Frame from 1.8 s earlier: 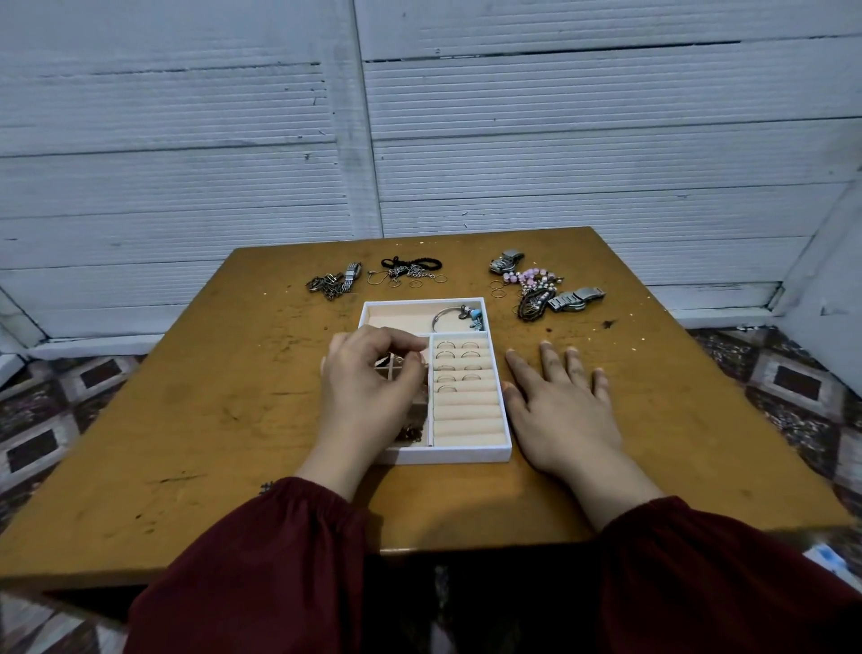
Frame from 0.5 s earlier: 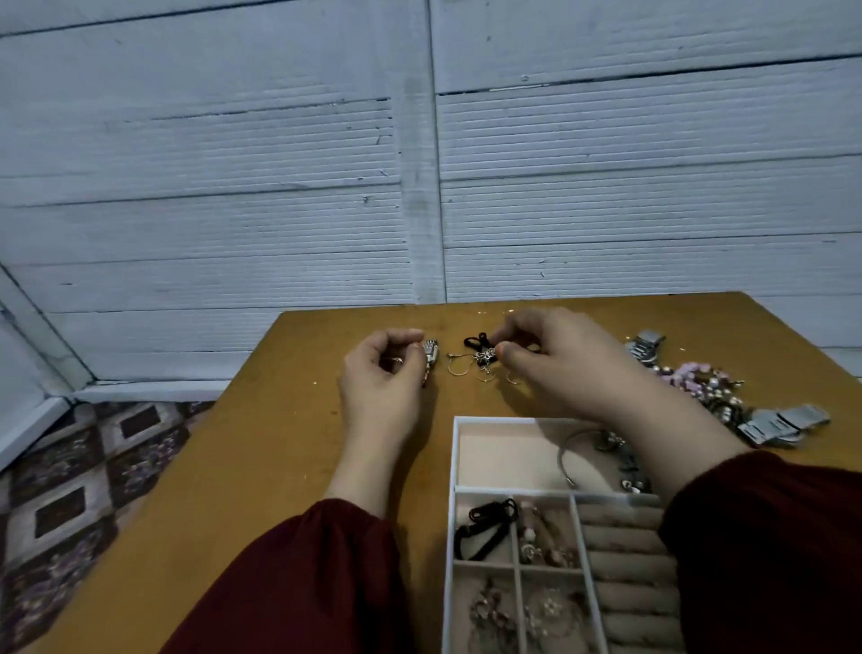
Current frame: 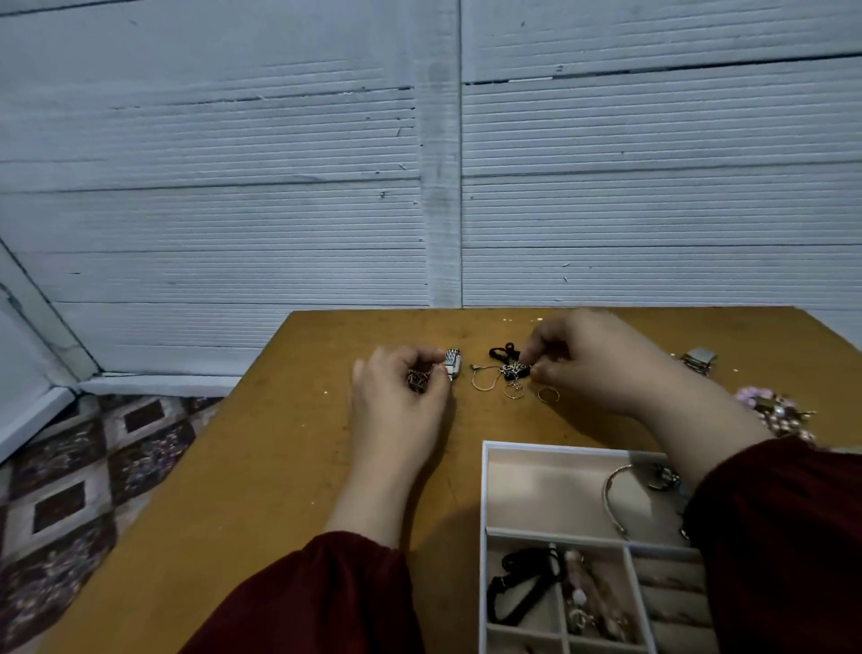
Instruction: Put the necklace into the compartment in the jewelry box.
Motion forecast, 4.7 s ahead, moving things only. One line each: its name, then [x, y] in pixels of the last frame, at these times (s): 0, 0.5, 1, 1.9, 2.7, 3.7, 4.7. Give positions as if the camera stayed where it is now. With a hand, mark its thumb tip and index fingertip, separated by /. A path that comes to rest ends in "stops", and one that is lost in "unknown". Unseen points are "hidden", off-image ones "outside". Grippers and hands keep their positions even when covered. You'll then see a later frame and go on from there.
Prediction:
metal chain bracelet with blue stone: [513, 369] [513, 369] [527, 368] [537, 376] [512, 340] [532, 340] [791, 578]
thin metal ring: [548, 395] [548, 395] [547, 396] hidden [543, 397] [587, 387] [734, 587]
left hand: [447, 360]/[452, 353] [497, 358]/[495, 342] [511, 365]/[518, 351] [528, 366]/[517, 367] [493, 318]/[496, 322] [527, 301]/[531, 315] [771, 483]/[841, 584]
right hand: [538, 367]/[521, 368] [549, 374]/[536, 370] [542, 388]/[535, 377] [555, 372]/[556, 371] [550, 398]/[548, 389] [568, 380]/[573, 369] outside

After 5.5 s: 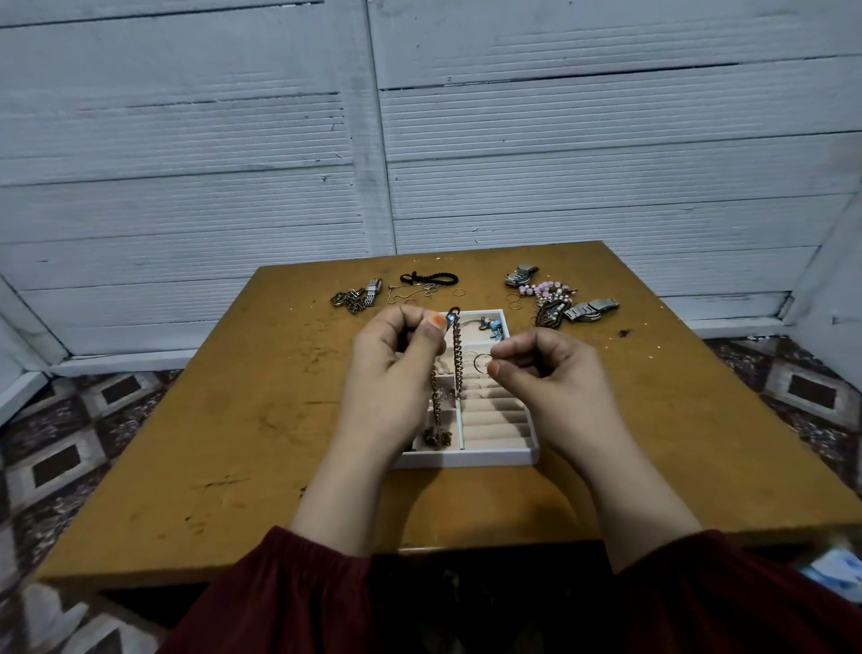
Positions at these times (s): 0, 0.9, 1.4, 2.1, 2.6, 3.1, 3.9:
metal chain bracelet with blue stone: [455, 348] [448, 410] [449, 431] [439, 432] stops
thin metal ring: [482, 363] [481, 374] [482, 382] [499, 386] [500, 386] [501, 392] [498, 394]
left hand: [436, 313]/[445, 333] [436, 381]/[431, 391] [440, 406]/[432, 413] [348, 373]/[339, 346] [361, 381]/[348, 357] stops
right hand: [488, 367]/[491, 355] [484, 376]/[492, 368] [486, 383]/[492, 374] [506, 388]/[506, 378] [506, 385]/[504, 380] [517, 388]/[495, 384] [515, 391]/[492, 386]

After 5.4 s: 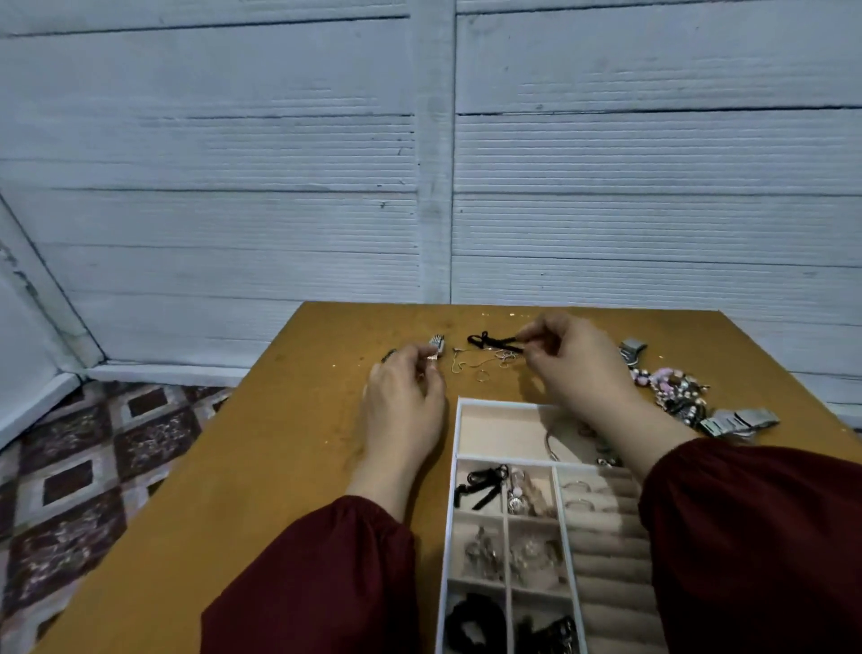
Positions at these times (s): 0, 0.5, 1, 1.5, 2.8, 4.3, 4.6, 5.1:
black braided hair tie: [494, 342] [494, 342] [494, 342] [494, 342] [524, 348] [491, 335] [491, 340] [485, 359]
thin silver necklace: [480, 361] [480, 361] [467, 360] [471, 361] [526, 312] [547, 294] [568, 296] [577, 318]
left hand: [433, 362]/[438, 349] [438, 327]/[441, 314] [430, 324]/[439, 310] [448, 319]/[453, 307] [508, 346]/[514, 341] [475, 305]/[476, 306] [480, 305]/[481, 307] [469, 301]/[474, 300]
right hand: [529, 347]/[516, 341] [489, 347]/[482, 343] [488, 339]/[475, 340] [476, 348]/[481, 345] [524, 287]/[533, 301] [553, 244]/[562, 263] [569, 231]/[580, 256] [597, 220]/[584, 250]

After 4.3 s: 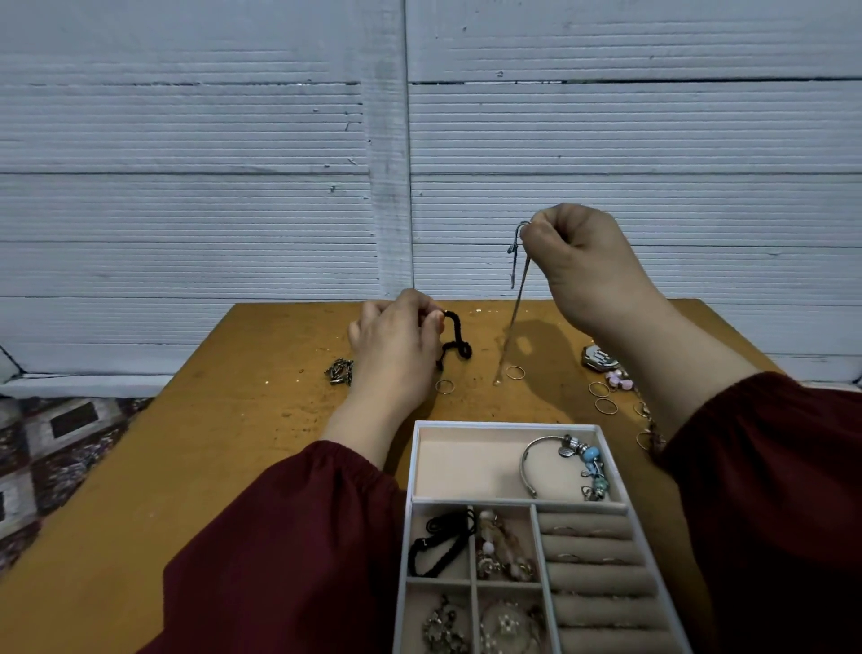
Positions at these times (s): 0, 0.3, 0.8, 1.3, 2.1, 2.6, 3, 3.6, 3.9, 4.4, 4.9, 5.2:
black braided hair tie: [455, 334] [458, 346] [452, 412] [409, 638] outside outside outside outside outside outside outside outside
thin silver necklace: [517, 290] [545, 294] [565, 333] [666, 581] [570, 638] [484, 646] [466, 602] [452, 613] [436, 630] stops
left hand: [434, 303]/[435, 305] [437, 305]/[440, 306] [413, 308]/[422, 305] [353, 420]/[366, 418] [320, 481]/[333, 471] [290, 481]/[309, 470] [290, 486]/[303, 480] [259, 512]/[275, 505] [236, 517]/[251, 510] [255, 528]/[262, 521] [258, 532]/[266, 525] [325, 520]/[333, 528]
right hand: [523, 228]/[534, 251] [543, 211]/[559, 243] [590, 188]/[569, 234] [679, 354]/[624, 393] [564, 413]/[533, 435] [470, 422]/[494, 509] [456, 403]/[451, 452] [448, 503]/[461, 559] [420, 546]/[435, 588] [432, 586]/[447, 593] [425, 597]/[433, 583] [573, 551]/[547, 520]

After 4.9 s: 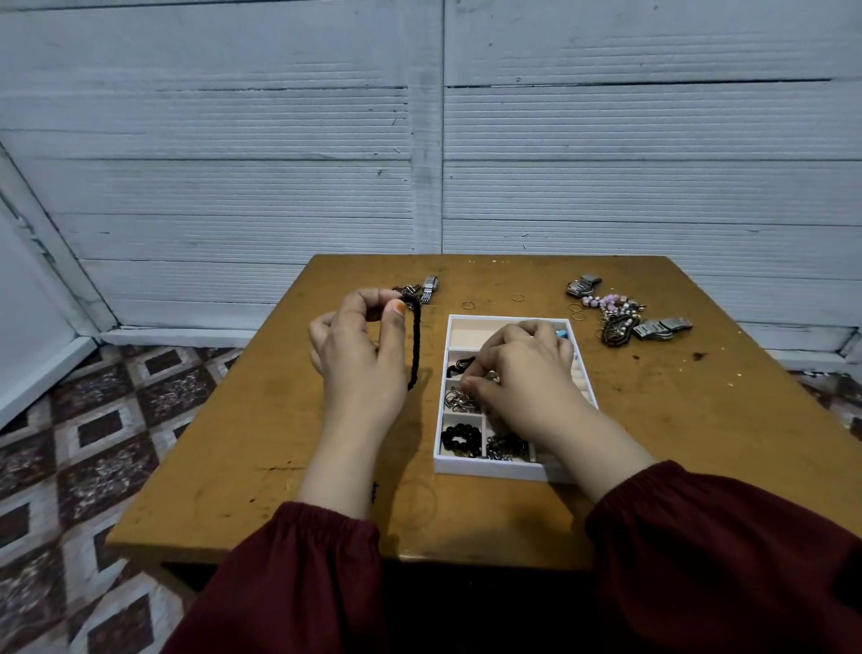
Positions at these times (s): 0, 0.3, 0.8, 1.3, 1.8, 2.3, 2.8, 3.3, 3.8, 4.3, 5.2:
black braided hair tie: [416, 342] [445, 341] [506, 339] [529, 356] [519, 377] [512, 384] [506, 387] [506, 396] [509, 399] [502, 400] [503, 402]
left hand: [393, 299]/[398, 294] [423, 288]/[429, 284] [488, 286]/[500, 284] [510, 305]/[522, 304] [508, 338]/[509, 341] [507, 376]/[507, 379] [503, 336]/[512, 329] [520, 356]/[514, 356] [510, 362]/[507, 368] [516, 394]/[526, 397] [510, 387]/[497, 375]
right hand: [457, 372]/[461, 373] [534, 348]/[524, 342] [598, 380]/[604, 345] stops

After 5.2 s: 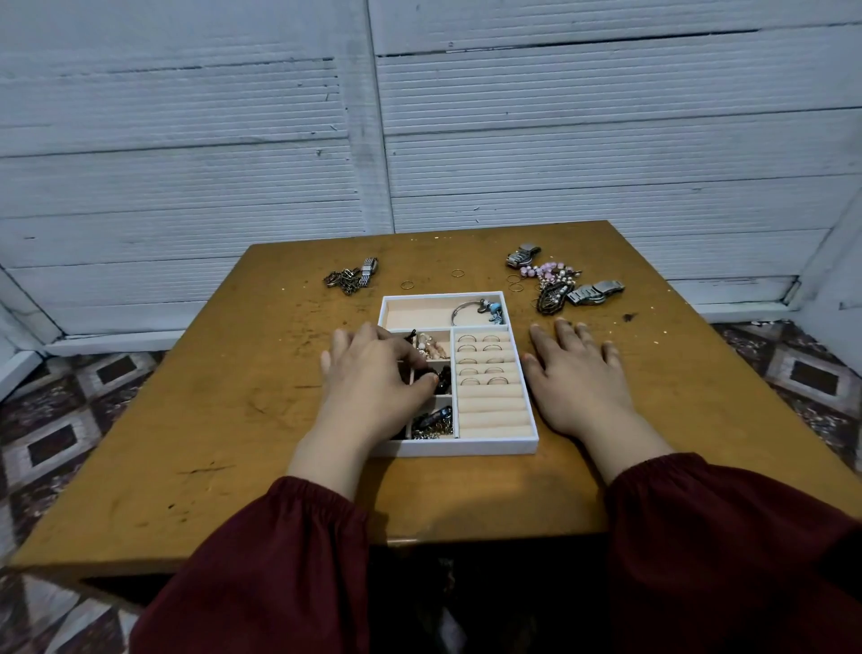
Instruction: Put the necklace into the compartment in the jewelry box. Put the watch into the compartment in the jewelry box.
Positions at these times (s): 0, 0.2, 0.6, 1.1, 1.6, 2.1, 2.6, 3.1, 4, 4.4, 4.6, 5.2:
silver metal-band watch: [369, 271] [369, 271] [369, 271] [369, 271] [369, 271] [369, 271] [369, 271] [368, 270] [394, 253] [403, 249] [408, 247] [411, 251]
left hand: [436, 365]/[425, 355] [440, 366]/[431, 354] [445, 367]/[444, 364] [403, 333]/[416, 332] [394, 283]/[408, 280] [339, 269]/[347, 255] [315, 263]/[322, 251] [311, 262]/[317, 253] [358, 258]/[363, 253] [410, 272]/[411, 266] [410, 275]/[410, 272] [401, 278]/[395, 274]
right hand: [526, 350]/[535, 317] [527, 350]/[536, 318] [527, 351]/[536, 319] [545, 339]/[545, 328] [464, 272]/[463, 276] [410, 247]/[405, 245] [380, 257]/[364, 249] [377, 270]/[364, 260] [376, 258]/[393, 250] [383, 234]/[401, 235] [388, 227]/[404, 231] [389, 229]/[403, 231]

